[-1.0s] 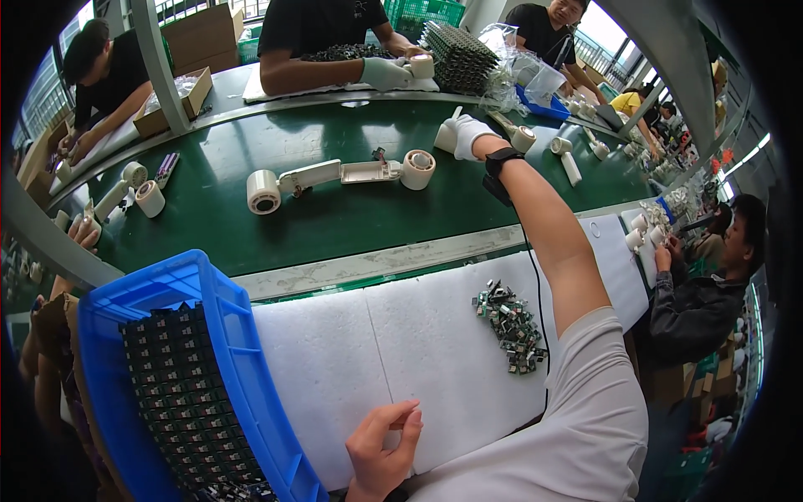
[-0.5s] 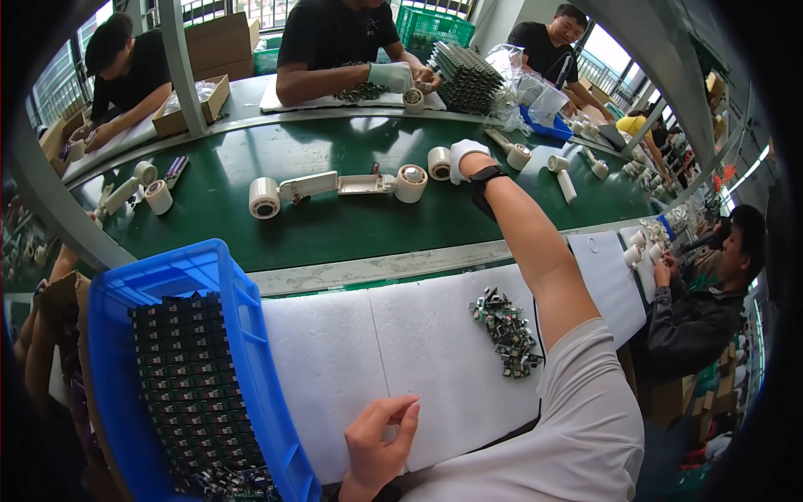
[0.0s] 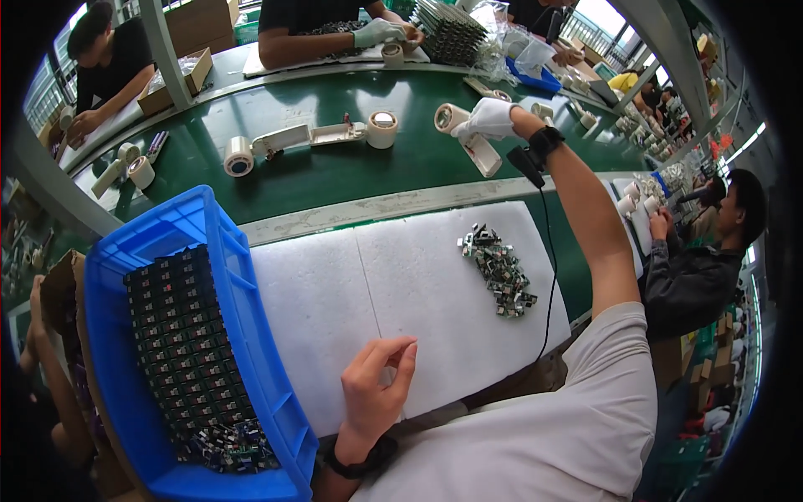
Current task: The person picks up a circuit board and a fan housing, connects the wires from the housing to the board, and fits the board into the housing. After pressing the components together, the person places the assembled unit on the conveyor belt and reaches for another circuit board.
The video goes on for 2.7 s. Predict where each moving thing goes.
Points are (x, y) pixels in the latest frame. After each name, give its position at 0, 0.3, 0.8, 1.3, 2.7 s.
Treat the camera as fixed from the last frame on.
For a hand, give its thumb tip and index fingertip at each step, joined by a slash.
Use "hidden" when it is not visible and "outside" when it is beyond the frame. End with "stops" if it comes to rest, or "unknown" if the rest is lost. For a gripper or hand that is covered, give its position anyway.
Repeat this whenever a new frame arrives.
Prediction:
white fan housing: (465, 136) (508, 193) (542, 306) (527, 322) (450, 329)
left hand: (409, 348)/(410, 340) (436, 351)/(434, 333) (490, 309)/(496, 284) (460, 324)/(461, 308) (430, 355)/(415, 360)
right hand: (450, 139)/(470, 143) (501, 173)/(498, 192) (543, 295)/(531, 303) (525, 314)/(513, 318) (440, 355)/(430, 340)

